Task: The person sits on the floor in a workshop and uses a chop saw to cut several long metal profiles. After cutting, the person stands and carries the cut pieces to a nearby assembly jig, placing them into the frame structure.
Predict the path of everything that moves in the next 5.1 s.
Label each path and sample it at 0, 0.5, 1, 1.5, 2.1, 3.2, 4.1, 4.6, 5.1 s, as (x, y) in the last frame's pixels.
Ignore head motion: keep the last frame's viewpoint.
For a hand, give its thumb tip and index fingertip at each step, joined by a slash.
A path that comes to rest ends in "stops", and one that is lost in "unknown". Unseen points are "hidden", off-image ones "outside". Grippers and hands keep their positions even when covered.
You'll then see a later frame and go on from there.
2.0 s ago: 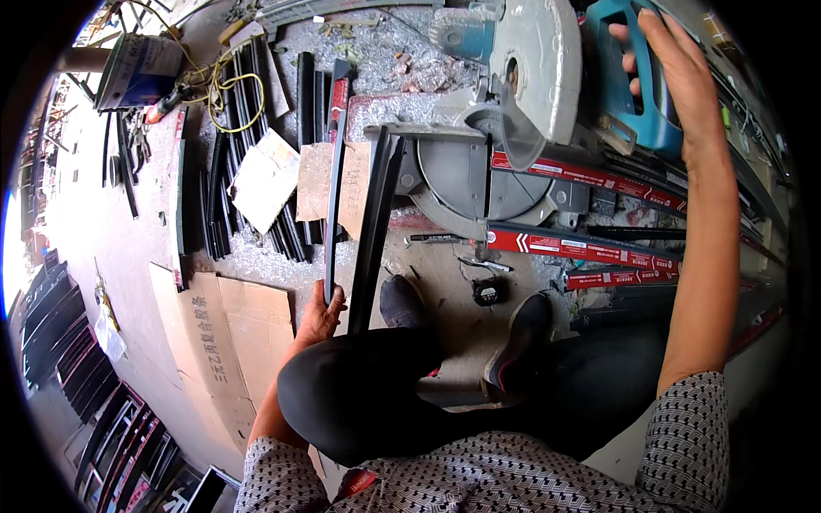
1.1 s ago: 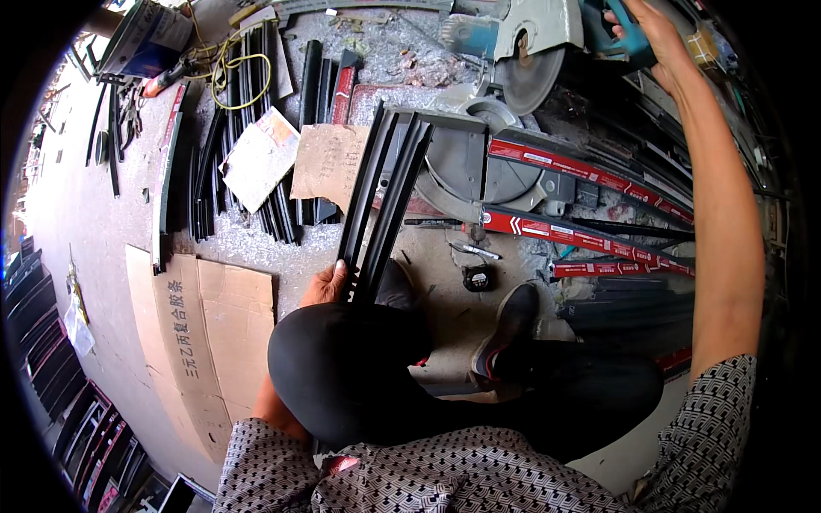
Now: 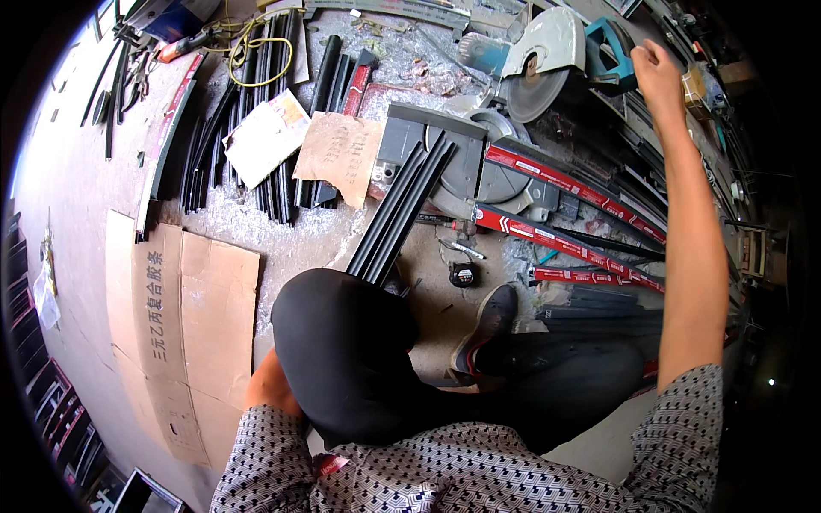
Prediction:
long dark metal profile: (367, 249) (349, 245) (234, 267) (579, 168) (616, 241) (559, 248) hidden hidden hidden
long dark metal profile: (387, 251) (368, 255) (257, 287) (623, 199) (610, 225) (554, 248) (559, 263) (563, 274) (563, 274)
left hand: (355, 278)/(349, 269) (326, 308)/(320, 293) (259, 344)/(246, 329) (239, 334)/(236, 333) (652, 373)/(658, 364) (413, 378)/(416, 359) (387, 410)/(409, 387) (370, 387)/(383, 366) (521, 303)/(505, 297)
right hand: (627, 43)/(630, 38) (377, 246)/(348, 222) (227, 245)/(224, 244) (386, 318)/(369, 290) (633, 388)/(648, 349) (500, 416)/(499, 405) unknown

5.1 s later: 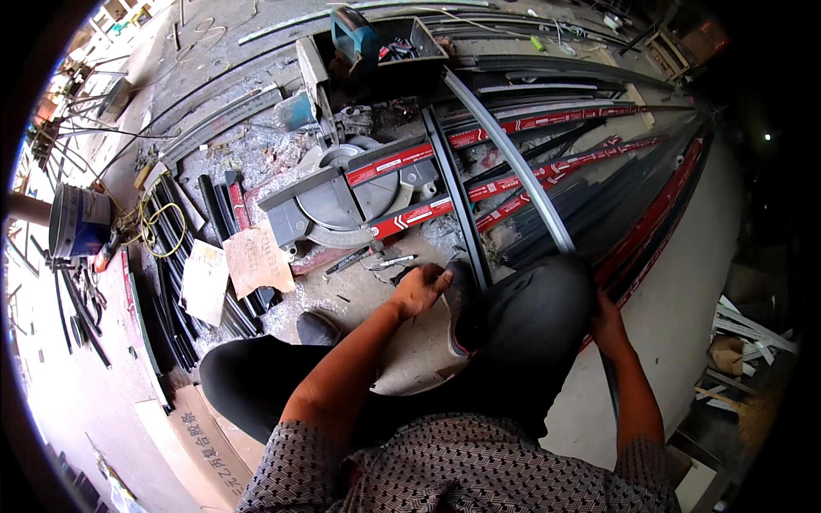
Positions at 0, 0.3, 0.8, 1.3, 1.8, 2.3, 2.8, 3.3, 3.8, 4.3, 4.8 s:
long dark metal profile: hidden (620, 281) (490, 298) (457, 294) (448, 287) (442, 286) (437, 283) stops
chop saw with teal handle: (323, 80) (323, 80) (323, 80) (323, 80) (315, 95) (316, 103) (316, 99) (317, 101) stops
left hand: (452, 275)/(442, 279) (475, 234)/(478, 248) (449, 204)/(455, 220) (424, 209)/(427, 228) (420, 213)/(426, 230) (415, 215)/(420, 233) (409, 212)/(416, 234) (407, 214)/(415, 235) (405, 211)/(410, 237) stops

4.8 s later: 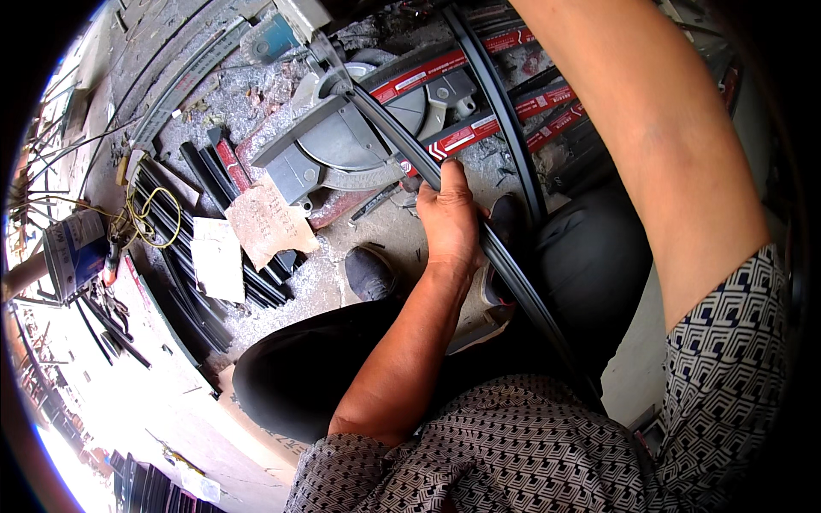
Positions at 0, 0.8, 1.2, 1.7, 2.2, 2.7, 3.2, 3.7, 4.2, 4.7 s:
chop saw with teal handle: (308, 23) (308, 23) (313, 26) (315, 27) (320, 31) (322, 34) stops

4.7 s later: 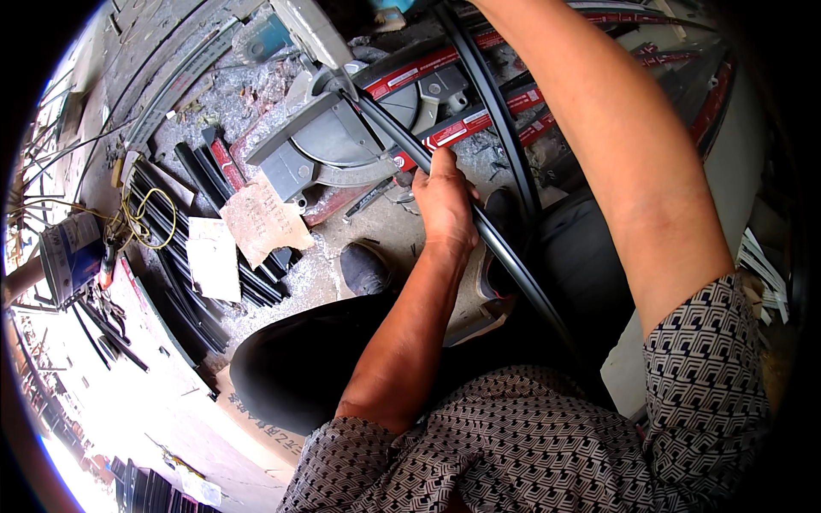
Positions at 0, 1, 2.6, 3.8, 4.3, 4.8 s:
long dark metal profile: (490, 236) (530, 242) (696, 229) (552, 156) stops
long dark metal profile: (520, 167) (520, 167) (520, 167) (523, 166) (544, 137) (675, 200)
chop saw with teal handle: (317, 36) (313, 26) (286, 5) stops
left hand: (446, 147)/(449, 164) (490, 149)/(493, 162) (518, 139)/(536, 162) (487, 186)/(485, 199) (491, 180)/(487, 190) (515, 161)/(512, 172)
right hand: outside outside (644, 204)/(642, 211) (523, 187)/(534, 172) (549, 199)/(556, 189) (651, 205)/(651, 201)

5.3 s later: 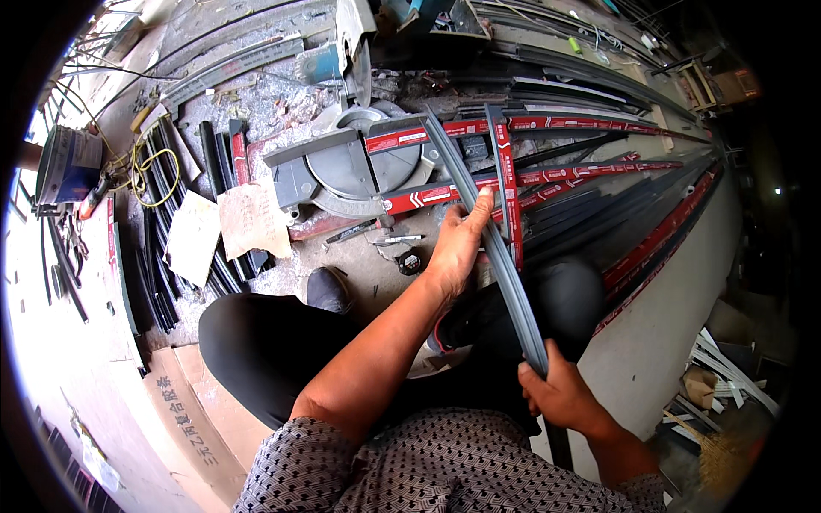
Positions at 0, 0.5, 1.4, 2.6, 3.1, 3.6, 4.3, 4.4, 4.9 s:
long dark metal profile: (509, 285) (477, 306) (466, 299) (454, 294) (449, 291) stops
left hand: (487, 190)/(487, 209) (461, 214)/(458, 231) (450, 213)/(448, 234) (438, 206)/(440, 226) (435, 205)/(434, 227) stops
right hand: (523, 366)/(532, 363) (541, 243)/(540, 239) outside outside outside outside stops

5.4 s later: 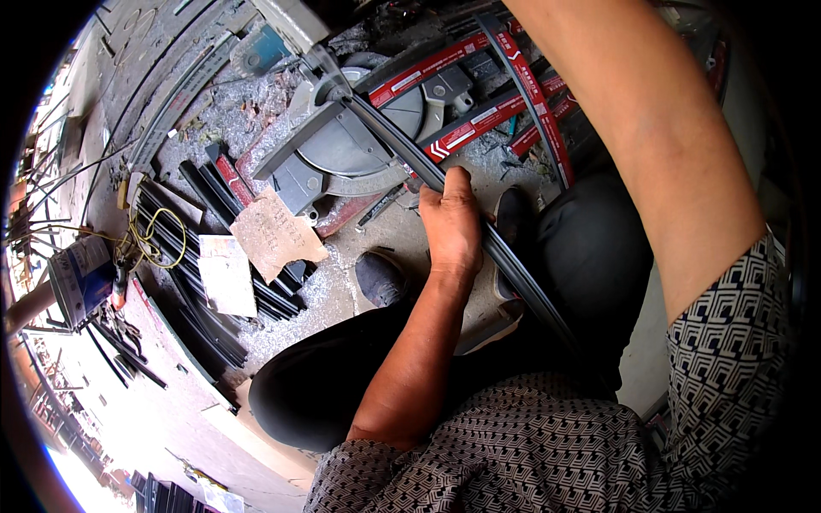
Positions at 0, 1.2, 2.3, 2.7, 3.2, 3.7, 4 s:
chop saw with teal handle: (296, 29) (298, 33) (307, 36) stops

